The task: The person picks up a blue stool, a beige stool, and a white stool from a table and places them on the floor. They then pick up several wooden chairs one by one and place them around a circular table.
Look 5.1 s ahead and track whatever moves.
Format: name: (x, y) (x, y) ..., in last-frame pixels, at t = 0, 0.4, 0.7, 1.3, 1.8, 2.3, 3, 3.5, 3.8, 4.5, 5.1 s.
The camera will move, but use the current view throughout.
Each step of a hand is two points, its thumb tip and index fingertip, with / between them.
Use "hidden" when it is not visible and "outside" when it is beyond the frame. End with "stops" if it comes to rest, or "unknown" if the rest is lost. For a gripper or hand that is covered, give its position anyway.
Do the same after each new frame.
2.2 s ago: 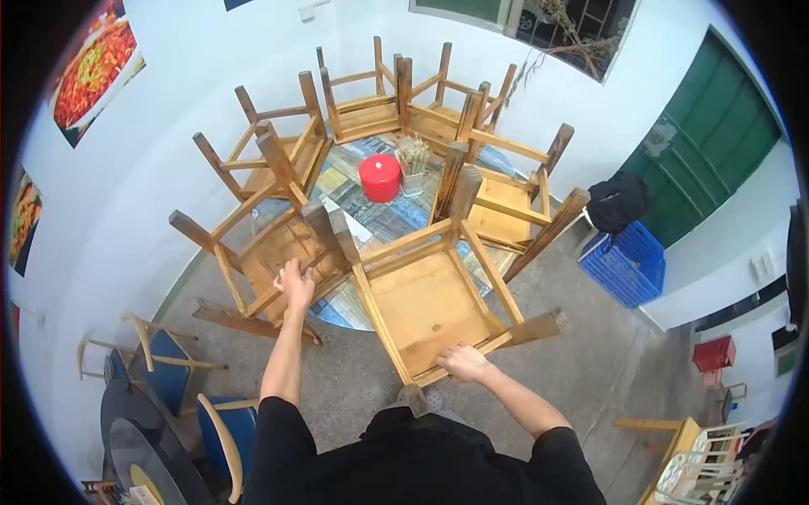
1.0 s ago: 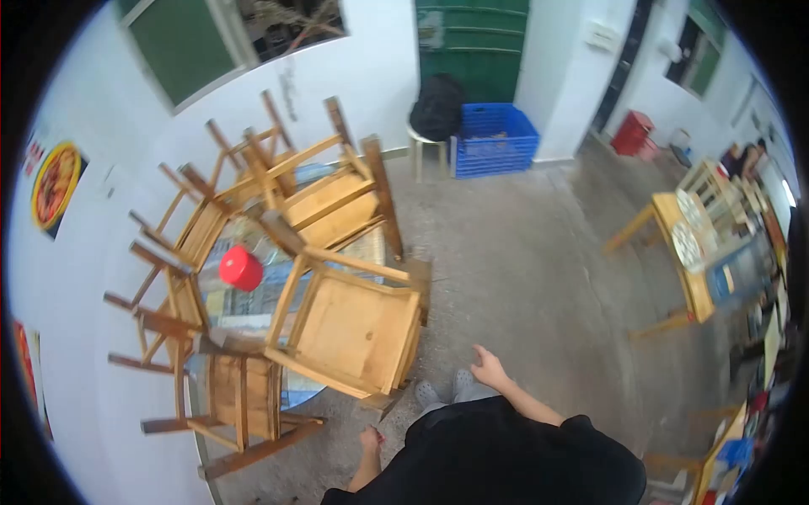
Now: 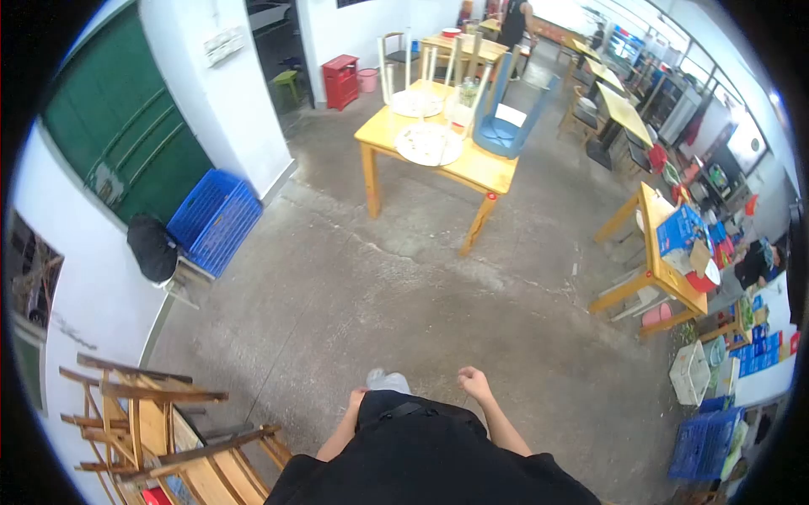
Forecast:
blue plastic stool: (506, 124) (506, 124) (506, 124) (520, 116) (547, 119) (589, 161) (524, 179) (520, 187) (527, 177) stops
left hand: (370, 392)/(368, 390) (385, 333)/(387, 331) (429, 244)/(429, 243) (528, 123)/(521, 112) (567, 130)/(567, 127) (584, 134)/(579, 132) (519, 195)/(516, 198) (520, 193)/(519, 195) (531, 185)/(531, 188) (560, 142)/(558, 143) (527, 98)/(522, 97)
right hand: (461, 378)/(460, 372) (483, 345)/(480, 342) (527, 272)/(525, 270) (584, 236)/(581, 236) (589, 200)/(587, 195) (596, 195)/(593, 180) (532, 178)/(536, 184) (534, 190)/(534, 196) (540, 183)/(543, 188) (603, 168)/(600, 169) (572, 124)/(568, 125)

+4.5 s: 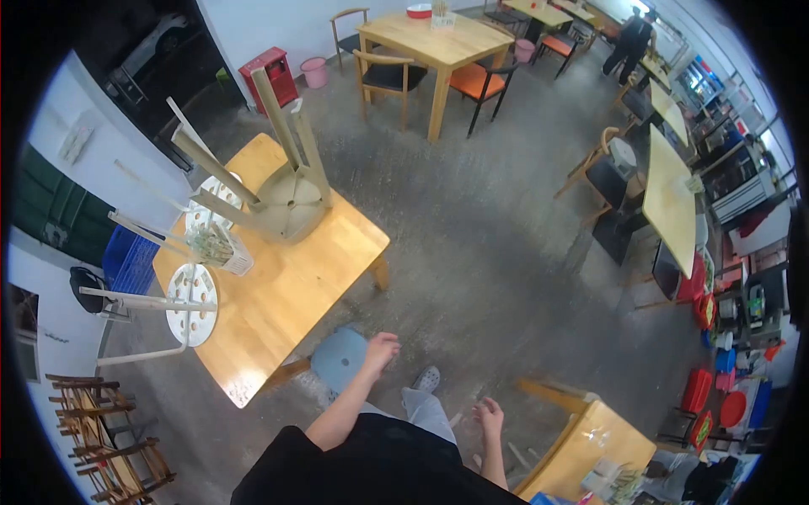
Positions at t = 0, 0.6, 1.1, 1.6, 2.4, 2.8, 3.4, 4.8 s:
beige plastic stool: (286, 199) (286, 199) (287, 189) (379, 129) (372, 160) (351, 188) (339, 186) (332, 171)
left hand: (394, 345)/(397, 337) (343, 235)/(336, 228) (327, 155)/(317, 156) (374, 70)/(366, 71) (360, 182)/(367, 177) (336, 203)/(339, 215) (354, 202)/(346, 209) (226, 127)/(218, 136)
right hand: (481, 406)/(483, 397) (476, 288)/(472, 281) (426, 180)/(420, 170) (420, 130)/(406, 112) (357, 129)/(363, 132) (347, 163)/(353, 167) (356, 175)/(355, 169) (292, 89)/(289, 94)

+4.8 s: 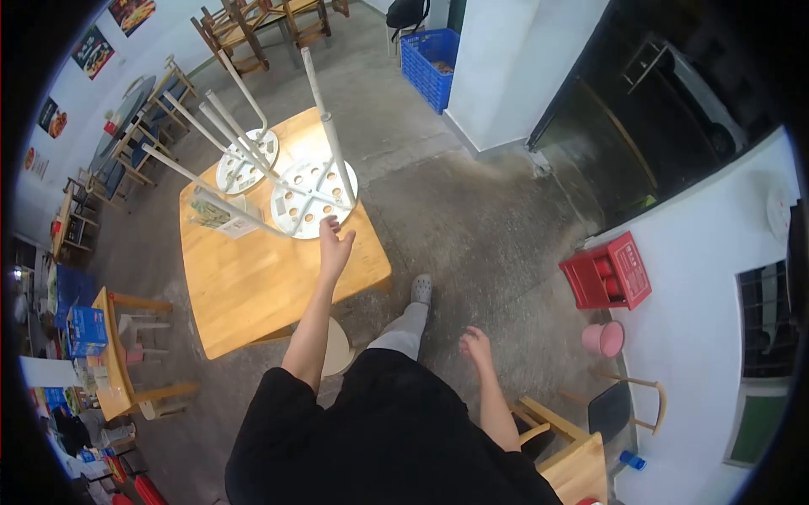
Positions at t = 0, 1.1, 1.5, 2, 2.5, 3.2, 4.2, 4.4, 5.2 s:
white perforated stool: (313, 196) (452, 135) (447, 118) (396, 174) (375, 186) (367, 165) stops
white perforated stool: (247, 160) (247, 160) (247, 160) (247, 160) (247, 160) (247, 160) (247, 160) (245, 157) (265, 84)
left hand: (353, 230)/(337, 217) (424, 57)/(418, 57) (398, 167)/(395, 168) (388, 213)/(384, 217) (369, 224)/(364, 229) (403, 210)/(401, 213) (324, 87)/(320, 88) (267, 94)/(258, 98) (244, 51)/(242, 53)
right hand: (465, 337)/(468, 328) (484, 132)/(485, 120) (442, 97)/(444, 87) (408, 141)/(403, 144) (393, 168)/(392, 168) (438, 155)/(434, 152) (416, 69)/(414, 74) (383, 65)/(381, 69) (273, 62)/(258, 60)

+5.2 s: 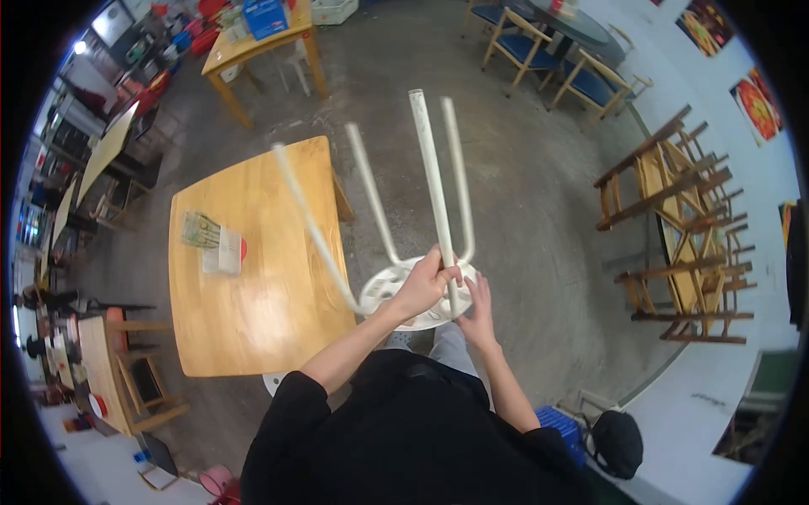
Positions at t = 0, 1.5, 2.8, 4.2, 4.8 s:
white perforated stool: (417, 292) (387, 258) (381, 255) stops
wooden chair: (680, 288) (680, 288) (680, 288) (680, 288) (689, 273)
left hand: (455, 269)/(454, 264) (356, 283)/(354, 285) (398, 283)/(400, 284) (693, 303)/(693, 303) (704, 306)/(704, 298)
right hand: (459, 311)/(471, 282) (398, 220)/(399, 216) (522, 293)/(520, 289) (615, 399)/(612, 396) (631, 401)/(628, 401)

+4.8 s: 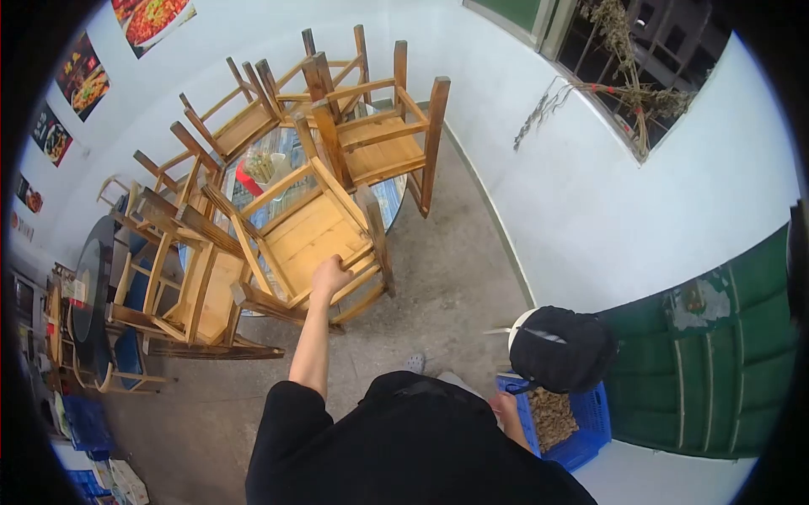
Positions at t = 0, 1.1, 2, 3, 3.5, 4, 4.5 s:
wooden chair: (313, 242) (395, 276) (372, 378) (363, 300) (377, 295) (372, 296) (370, 297)
left hand: (351, 272)/(340, 264) (436, 258)/(420, 264) (317, 423)/(326, 430) (336, 353)/(344, 346) (354, 344)/(359, 341) (350, 345)/(354, 344) (341, 340)/(346, 339)
right hand: (495, 397)/(495, 392) (507, 318)/(509, 319) (432, 266)/(423, 259) (386, 310)/(381, 308) (410, 297)/(397, 294) (425, 279)/(425, 284) (418, 275)/(417, 279)

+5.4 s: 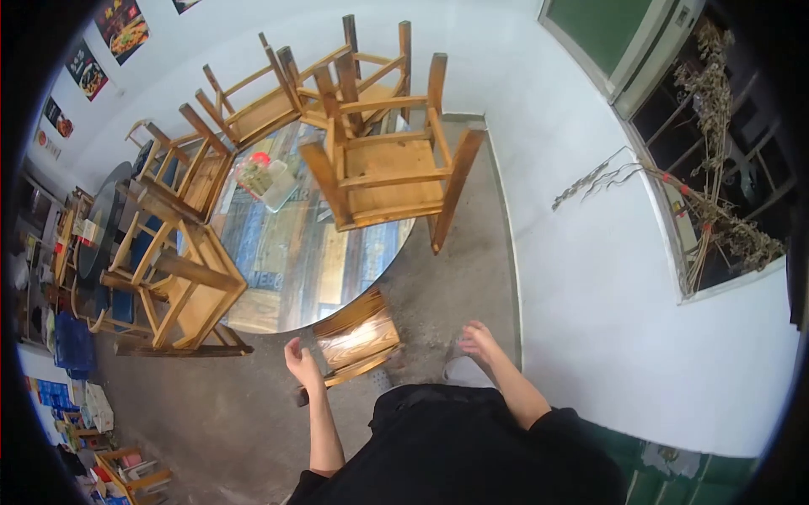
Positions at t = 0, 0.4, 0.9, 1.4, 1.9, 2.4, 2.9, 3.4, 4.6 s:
wooden chair: (392, 178) (392, 178) (392, 178) (392, 178) (392, 178) (386, 178) (405, 138) (465, 170) (470, 213)
left hand: (305, 350)/(299, 339) (476, 276)/(478, 265) (506, 193)/(507, 186) (480, 124)/(479, 118) (444, 116)/(431, 116) (439, 123)/(430, 133) (445, 81)/(437, 86) (474, 95)/(477, 102) (508, 267)/(507, 271)
right hand: (464, 326)/(470, 320) (552, 321)/(548, 322) (545, 256)/(538, 259) (515, 164)/(511, 169) (477, 131)/(475, 136) (470, 107)/(468, 112) (452, 110)/(451, 117) (435, 95)/(432, 108) (440, 93)/(427, 98)

